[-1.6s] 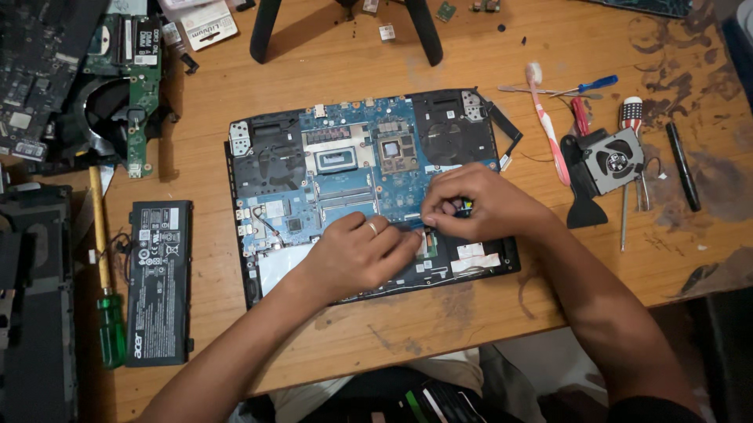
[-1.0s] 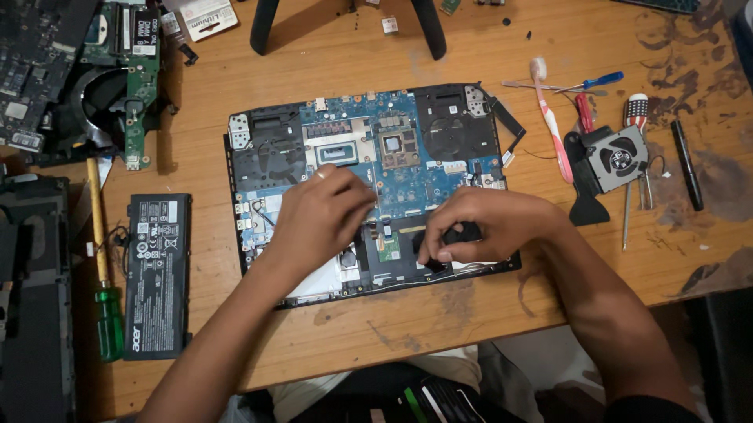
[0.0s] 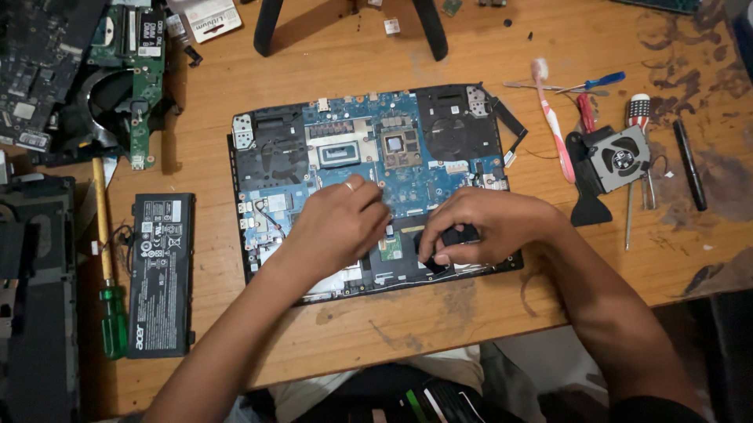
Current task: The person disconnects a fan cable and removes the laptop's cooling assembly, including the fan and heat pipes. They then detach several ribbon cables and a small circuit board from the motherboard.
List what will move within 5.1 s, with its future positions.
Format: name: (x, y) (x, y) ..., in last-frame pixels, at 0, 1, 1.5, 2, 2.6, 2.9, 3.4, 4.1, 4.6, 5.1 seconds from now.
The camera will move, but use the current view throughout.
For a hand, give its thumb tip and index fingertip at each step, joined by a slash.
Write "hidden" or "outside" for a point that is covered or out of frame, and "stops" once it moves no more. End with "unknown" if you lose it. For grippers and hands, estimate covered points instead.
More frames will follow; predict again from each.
wide black ribbon cable: (431, 255) (414, 233) stops
left hand: (384, 226)/(379, 219) (378, 273)/(388, 260) (351, 206)/(344, 202) (374, 232)/(362, 227) (357, 224)/(358, 219) (370, 245)/(381, 234) (372, 247)/(375, 235) (375, 251)/(393, 231) (378, 249)/(393, 221) (332, 209)/(352, 179)
right hand: (440, 264)/(424, 260) (446, 202)/(437, 206) (447, 194)/(441, 198) (454, 186)/(449, 191) (484, 154)/(473, 158) (486, 151)/(476, 155) (489, 149)/(478, 153) (533, 117)/(520, 123) (491, 139)/(490, 138) (477, 186)/(469, 173)

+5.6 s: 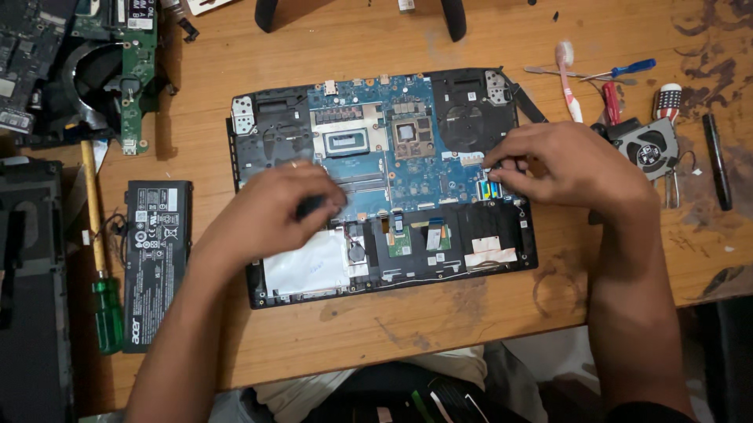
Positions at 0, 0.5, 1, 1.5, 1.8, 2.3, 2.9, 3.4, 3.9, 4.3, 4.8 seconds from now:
left hand: (335, 204)/(339, 199) (337, 227)/(333, 226) (338, 250)/(341, 238) (322, 216)/(323, 210) (322, 223)/(323, 218) (338, 235)/(341, 225) stops
right hand: (496, 179)/(487, 164) (496, 181)/(489, 167) (494, 181)/(489, 169) (494, 179)/(489, 169) (491, 163)/(491, 156) (372, 233)/(365, 224) (369, 233)/(359, 227) stops

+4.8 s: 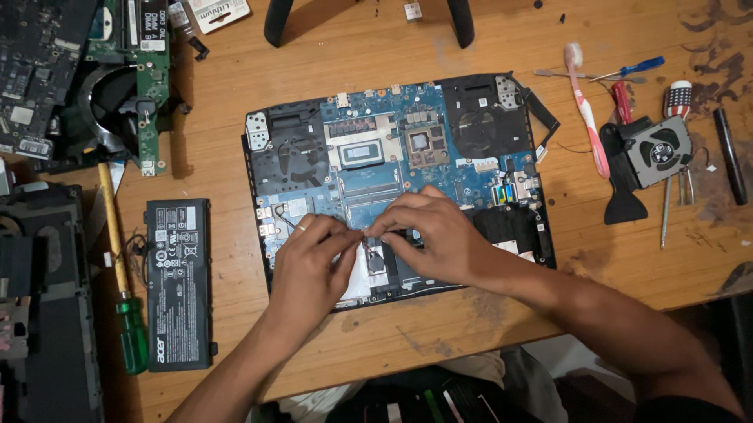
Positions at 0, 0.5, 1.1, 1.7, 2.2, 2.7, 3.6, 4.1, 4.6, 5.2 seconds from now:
left hand: (356, 247)/(360, 236) (355, 248)/(361, 237) (355, 243)/(358, 229) (354, 259)/(361, 243) (378, 284)/(393, 264) (392, 278)/(390, 268) (489, 252)/(504, 192) (496, 235)/(500, 194) (498, 191)/(518, 197) (488, 272)/(498, 238)
right hand: (386, 241)/(374, 235) (385, 243)/(373, 232) (394, 239)/(377, 224) (389, 243)/(378, 225) (540, 126)/(542, 123) (528, 179)/(519, 167) (531, 189)/(521, 181) (530, 192)/(517, 180) (530, 190)/(524, 181) (530, 190)/(516, 175)

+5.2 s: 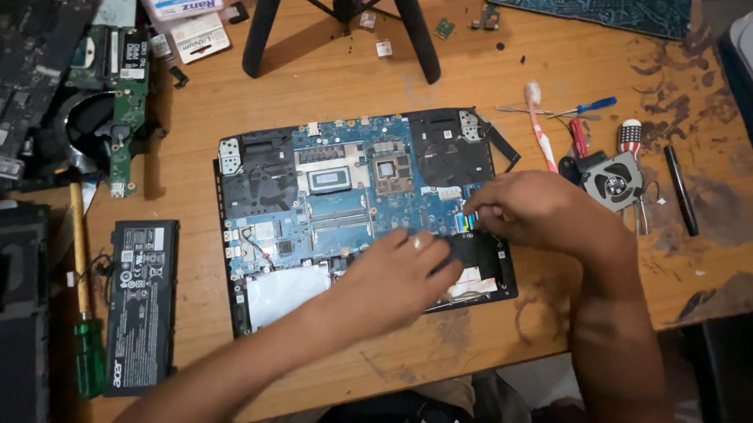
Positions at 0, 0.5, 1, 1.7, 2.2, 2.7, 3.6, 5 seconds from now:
left hand: (442, 302)/(451, 268) (429, 313)/(431, 290) (448, 349)/(458, 310) (430, 333)/(454, 308) (432, 331)/(453, 307) (446, 338)/(446, 316) (445, 312)/(441, 255) (51, 188)/(31, 165)
right hand: (482, 223)/(470, 208) (477, 239)/(475, 214) (477, 239)/(478, 217) (483, 232)/(485, 215) (461, 242)/(469, 216) (474, 239)/(472, 201) (472, 208)/(478, 204) (433, 236)/(447, 186)

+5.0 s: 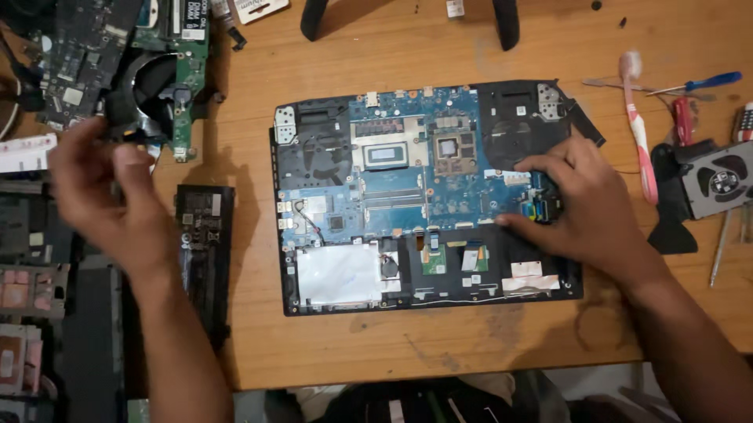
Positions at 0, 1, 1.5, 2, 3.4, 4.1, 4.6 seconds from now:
left hand: (132, 151)/(116, 129) (224, 151)/(217, 142) (275, 201)/(274, 187) (265, 235)/(265, 226) (282, 251)/(283, 244) (276, 253)/(275, 244) (274, 250)/(276, 241)
right hand: (501, 220)/(524, 165) (512, 199)/(525, 169) (513, 185)/(527, 171) (517, 185)/(530, 159) (526, 182)/(534, 155) (523, 183)/(534, 159) (413, 270)/(422, 244)

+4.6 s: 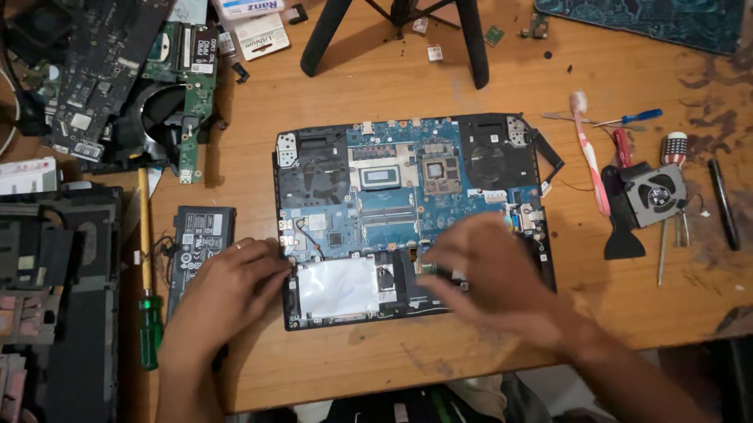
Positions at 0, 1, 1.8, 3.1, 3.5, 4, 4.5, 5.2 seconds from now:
right hand: (422, 287)/(430, 262) (304, 280)/(298, 275) (304, 277)/(300, 274) (314, 269)/(309, 265) (311, 270)/(311, 265) (351, 214)/(350, 208) (349, 217)/(347, 211) (336, 228)/(335, 224)

